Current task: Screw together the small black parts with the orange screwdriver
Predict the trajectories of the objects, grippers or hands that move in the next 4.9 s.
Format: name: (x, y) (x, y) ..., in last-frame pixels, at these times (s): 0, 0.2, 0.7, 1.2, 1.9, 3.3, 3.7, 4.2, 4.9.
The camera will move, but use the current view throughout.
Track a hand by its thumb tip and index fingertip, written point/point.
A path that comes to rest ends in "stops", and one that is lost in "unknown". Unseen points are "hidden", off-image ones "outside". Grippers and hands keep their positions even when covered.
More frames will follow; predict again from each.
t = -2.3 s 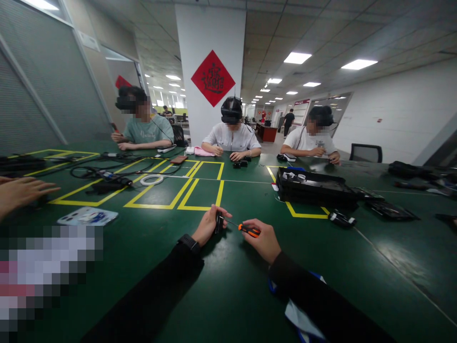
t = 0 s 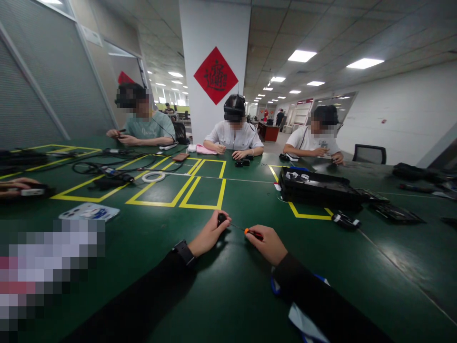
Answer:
orange and black screwdriver: (250, 232) (251, 234) (252, 231) (251, 233) (255, 233) (254, 236) (256, 238) (256, 238) (261, 230)
small black plastic part: (222, 220) (224, 221) (224, 220) (223, 221) (225, 224) (226, 225) (227, 225) (227, 226) (233, 217)
left hand: (228, 221)/(230, 216) (230, 224)/(232, 217) (229, 221)/(232, 216) (230, 224)/(231, 216) (233, 228)/(234, 221) (233, 227)/(234, 221) (234, 228)/(235, 224) (235, 230)/(235, 224) (243, 220)/(242, 211)
right hand: (248, 234)/(246, 235) (250, 238)/(248, 234) (252, 235)/(249, 231) (251, 237)/(249, 231) (252, 232)/(251, 231) (251, 239)/(251, 240) (251, 236)/(253, 230) (250, 237)/(251, 230) (257, 230)/(258, 230)

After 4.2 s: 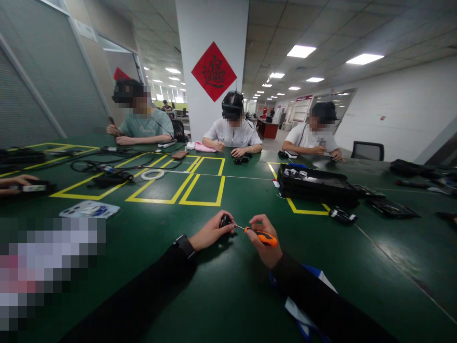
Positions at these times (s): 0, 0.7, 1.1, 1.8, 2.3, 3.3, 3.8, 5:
orange and black screwdriver: (254, 232) (259, 225) stops
small black plastic part: (226, 222) (232, 213) stops
left hand: (234, 225)/(234, 220) (241, 216)/(241, 207) (239, 216)/(237, 212) stops
right hand: (249, 232)/(250, 225) (255, 225)/(257, 226) (258, 223)/(255, 219) (257, 225)/(258, 222) (259, 233)/(255, 232) (258, 230)/(256, 228) (257, 228)/(258, 227) (257, 228)/(259, 225)

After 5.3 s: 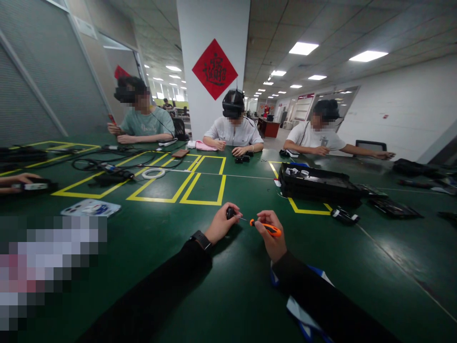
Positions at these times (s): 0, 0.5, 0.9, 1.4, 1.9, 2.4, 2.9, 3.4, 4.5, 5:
orange and black screwdriver: (259, 225) (254, 221) (250, 224) stops
left hand: (240, 215)/(239, 210) (232, 215)/(232, 212) (230, 214)/(230, 210) (234, 216)/(233, 213) stops
right hand: (259, 223)/(260, 218) (259, 219)/(254, 222) (253, 226)/(250, 223) (249, 231)/(250, 229) (252, 227)/(250, 225) (254, 228)/(252, 225) (254, 227)/(252, 224) (252, 226)/(250, 228) (256, 221)/(250, 226) (256, 221)/(250, 223)

